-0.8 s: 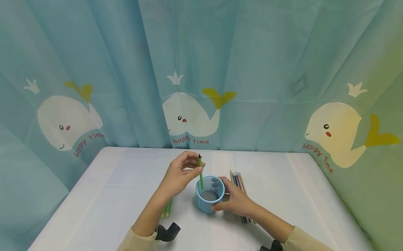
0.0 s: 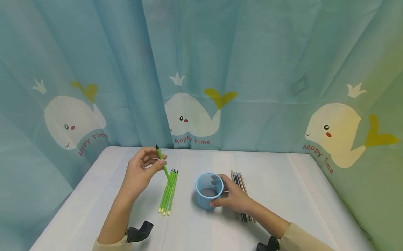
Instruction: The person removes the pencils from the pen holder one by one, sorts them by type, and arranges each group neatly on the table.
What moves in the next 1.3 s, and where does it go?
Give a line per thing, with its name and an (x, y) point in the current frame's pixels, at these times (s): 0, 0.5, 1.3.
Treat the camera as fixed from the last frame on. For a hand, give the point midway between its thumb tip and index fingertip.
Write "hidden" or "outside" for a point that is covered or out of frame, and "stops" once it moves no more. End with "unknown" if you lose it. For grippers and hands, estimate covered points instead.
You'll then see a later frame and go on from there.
green pencil: (165, 167) (157, 180) (159, 191)
left hand: (162, 158) (159, 165) (165, 178)

